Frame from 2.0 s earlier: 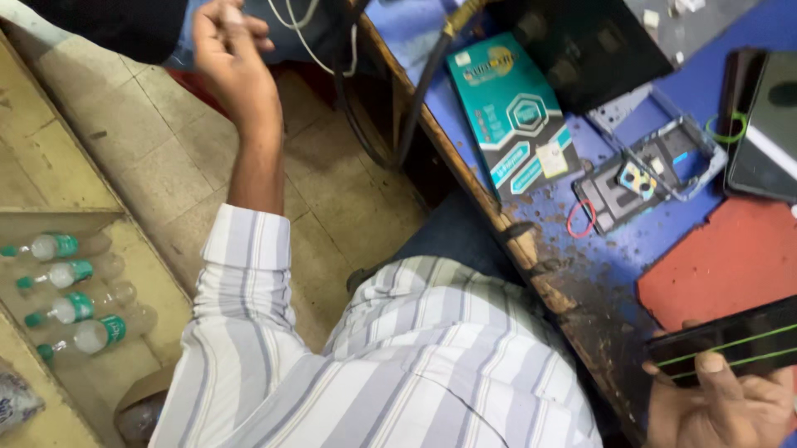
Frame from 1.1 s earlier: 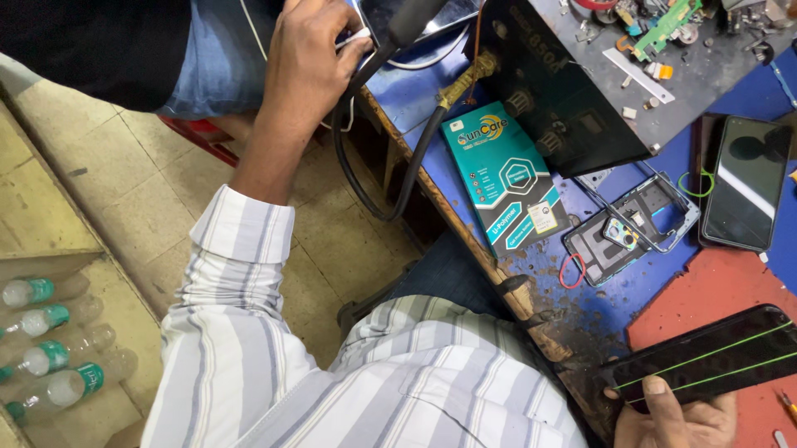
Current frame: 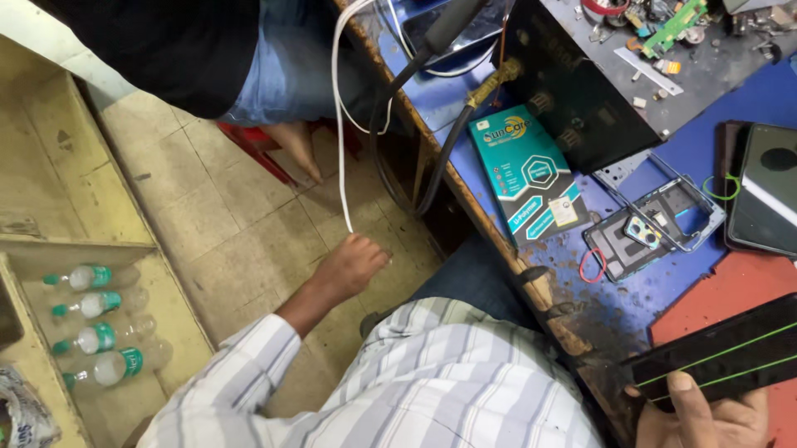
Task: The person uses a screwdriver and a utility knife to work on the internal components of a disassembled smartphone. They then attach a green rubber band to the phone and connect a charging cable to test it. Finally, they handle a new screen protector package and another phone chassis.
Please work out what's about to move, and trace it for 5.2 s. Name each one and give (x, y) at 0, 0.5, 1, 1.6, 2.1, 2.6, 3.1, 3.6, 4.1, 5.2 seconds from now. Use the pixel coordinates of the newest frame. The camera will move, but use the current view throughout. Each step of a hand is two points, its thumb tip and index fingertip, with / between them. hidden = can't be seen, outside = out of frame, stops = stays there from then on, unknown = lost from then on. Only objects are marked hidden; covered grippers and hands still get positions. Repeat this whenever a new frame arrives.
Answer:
black phone with green rubber bands: (716, 352) (727, 319) (681, 295) (694, 301) (696, 304) (692, 304) (724, 317) (656, 277) (589, 218) (592, 215)
white charging cable: (341, 156) (461, 223) (488, 219) (485, 222) (484, 222) (484, 222) (480, 222) (451, 218) (422, 168) (442, 204)
left hand: (389, 263)/(390, 259) (550, 329)/(547, 308) (623, 338)/(618, 320) (618, 323)/(610, 325) (617, 325)/(609, 322) (613, 320)/(605, 318) (605, 316)/(590, 317) (584, 332)/(605, 243) (547, 258)/(575, 183) (681, 348)/(715, 353)
right hand: (676, 373)/(694, 365) (687, 349)/(710, 312) (680, 322)/(664, 296) (675, 324)/(675, 287) (671, 325)/(669, 292) (672, 324)/(669, 295) (648, 333)/(698, 316) (601, 299)/(632, 273) (602, 357)/(598, 338) outside

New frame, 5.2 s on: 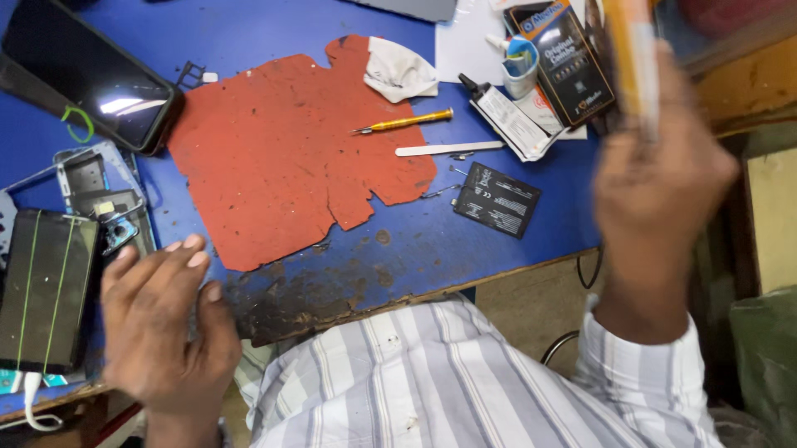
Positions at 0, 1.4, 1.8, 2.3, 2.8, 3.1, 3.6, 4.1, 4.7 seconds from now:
backless phone with Meetoo screen film: (567, 65) hidden (381, 222) (362, 227) (362, 205) (330, 208) (334, 209) (302, 185) (172, 206)
yellow Meetoo package: (629, 56) (466, 89) stops
orange and white package: (648, 75) (386, 129) stops
left hand: (204, 274)/(201, 258) (283, 276)/(267, 239) (352, 234)/(349, 191) (335, 232)/(332, 201) (318, 214)/(317, 186) (289, 235)/(279, 191) (302, 238)/(302, 204) (188, 230)/(318, 179) (67, 244)/(194, 144)

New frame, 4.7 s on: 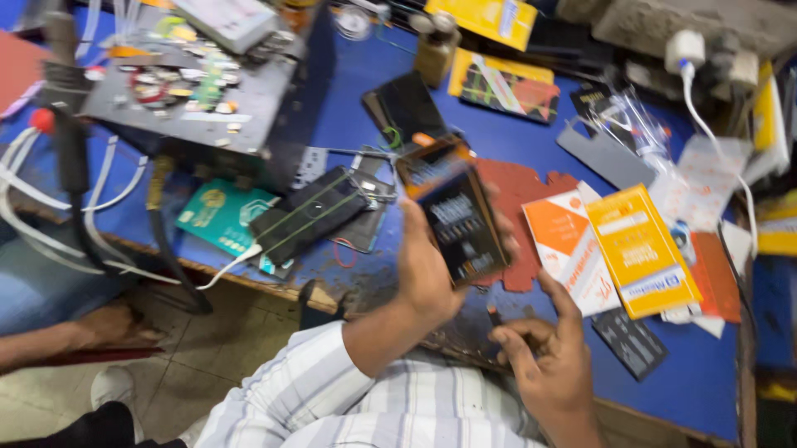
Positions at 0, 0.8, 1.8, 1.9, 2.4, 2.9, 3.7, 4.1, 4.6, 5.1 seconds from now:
backless phone with Meetoo screen film: (453, 212) (446, 263) (451, 266) stops
black charging cable: (496, 319) (590, 349) stops
left hand: (395, 198)/(489, 187) (398, 245)/(473, 263) (408, 248)/(462, 257) (409, 247)/(462, 255) (409, 246)/(471, 264) (411, 245)/(468, 262) (407, 248)/(468, 267) (399, 247)/(467, 265) (404, 249)/(468, 270) (411, 249)/(465, 266)
right hand: (506, 335)/(545, 283) (486, 278)/(494, 262) (486, 278)/(491, 270) stops

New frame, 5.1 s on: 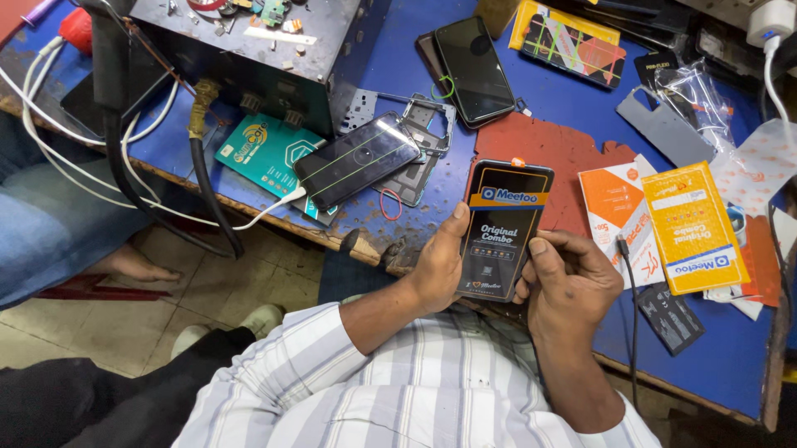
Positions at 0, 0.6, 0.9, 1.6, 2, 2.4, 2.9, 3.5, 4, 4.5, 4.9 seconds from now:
backless phone with Meetoo screen film: (502, 230) (505, 230) (503, 232) (508, 231) (520, 237) (532, 240) (537, 249) (532, 247) stops
left hand: (464, 206)/(518, 228) (462, 202)/(526, 232) (459, 204)/(521, 235) (465, 205)/(525, 233) (481, 209)/(538, 240) (496, 212)/(557, 247) (505, 220)/(561, 256) (502, 219)/(557, 249) (498, 219)/(553, 251) (495, 218)/(550, 250) (497, 216)/(556, 251)
right hand: (539, 244)/(542, 237) (541, 246)/(546, 239) (538, 247)/(543, 240) (544, 247)/(550, 240) (558, 253)/(560, 247) (572, 261)/(576, 256) (575, 269)/(578, 265) (570, 266)/(571, 258) stops

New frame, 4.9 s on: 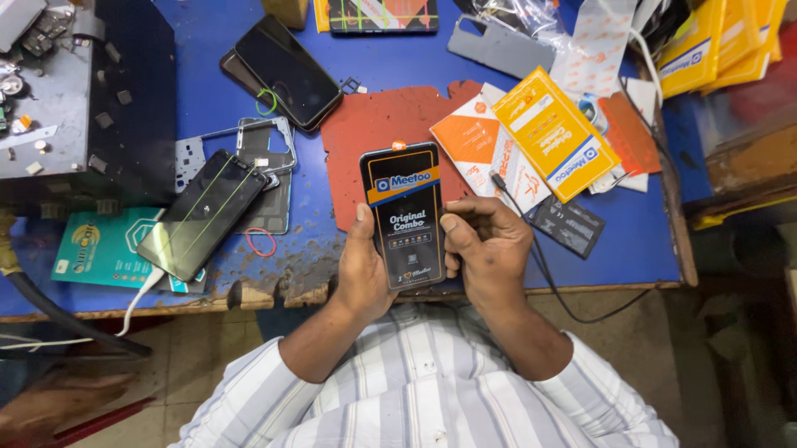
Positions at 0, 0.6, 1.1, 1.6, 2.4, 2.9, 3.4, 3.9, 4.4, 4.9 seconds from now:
black phone with green rubber bands: (204, 214) (204, 214) (204, 214) (204, 214) (204, 214) (204, 214) (204, 214) (204, 214) (206, 203) (190, 237)
backless phone with Meetoo screen film: (405, 217) (398, 213) (397, 214) (400, 216) (392, 212) (330, 214) (345, 213) (379, 177) (375, 189) (326, 191)
black charging cable: (538, 249) (538, 249) (538, 249) (538, 249) (538, 249) (522, 214) (567, 224) (628, 247) stops
left hand: (358, 205)/(433, 212) (351, 203)/(421, 204) (348, 202)/(424, 204) (352, 204)/(422, 207) (342, 202)/(419, 207) (330, 227)/(361, 204) (366, 236)/(376, 198) (291, 217)/(266, 179) (227, 247)/(172, 184) (199, 288)/(126, 222)
right hand: (451, 219)/(453, 210) (442, 245)/(442, 197) (430, 256)/(437, 198) (432, 254)/(440, 201) (447, 248)/(454, 210) (511, 234)/(522, 201) (524, 224)/(531, 189) (441, 185)/(425, 170) (421, 219)/(402, 199) (342, 151)/(318, 121)

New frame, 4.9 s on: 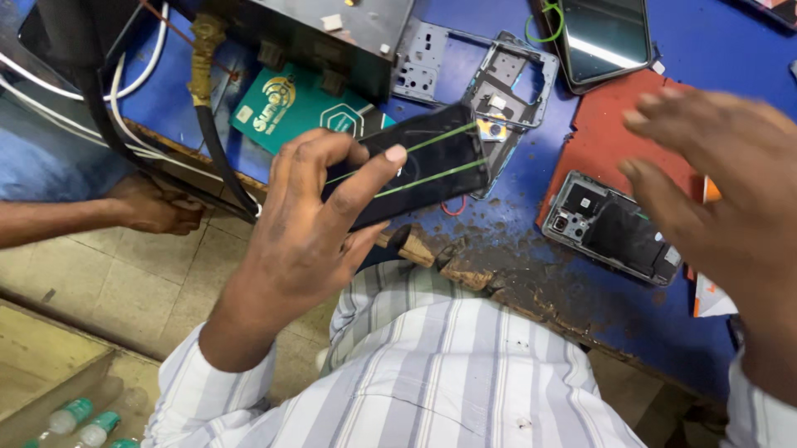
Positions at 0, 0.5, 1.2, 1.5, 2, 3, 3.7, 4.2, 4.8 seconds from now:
black phone with green rubber bands: (401, 168) (364, 184) (360, 161) (358, 158) (358, 154) (353, 159) stops
backless phone with Meetoo screen film: (613, 229) (613, 229) (613, 229) (613, 229) (613, 229) (654, 232) (640, 242) (642, 243) (621, 230)
orange and white package: (712, 280) (712, 280) (712, 280) (712, 280) (712, 280) (762, 220) outside outside (776, 234)
silver-blue phone midframe: (476, 72) (460, 69) (609, 14) outside stops
camera lens cover: (492, 128) (492, 128) (492, 128) (492, 128) (487, 138) (641, 150) stops
left hand: (384, 228)/(394, 153) (346, 234)/(360, 158) (338, 211)/(353, 120) (339, 210)/(348, 118) (355, 211)/(341, 122) (578, 270)/(633, 196) (564, 259)/(627, 191) (571, 257)/(642, 190) (565, 249)/(605, 225)
right hand: (627, 165)/(640, 120) (457, 125)/(461, 0) unknown

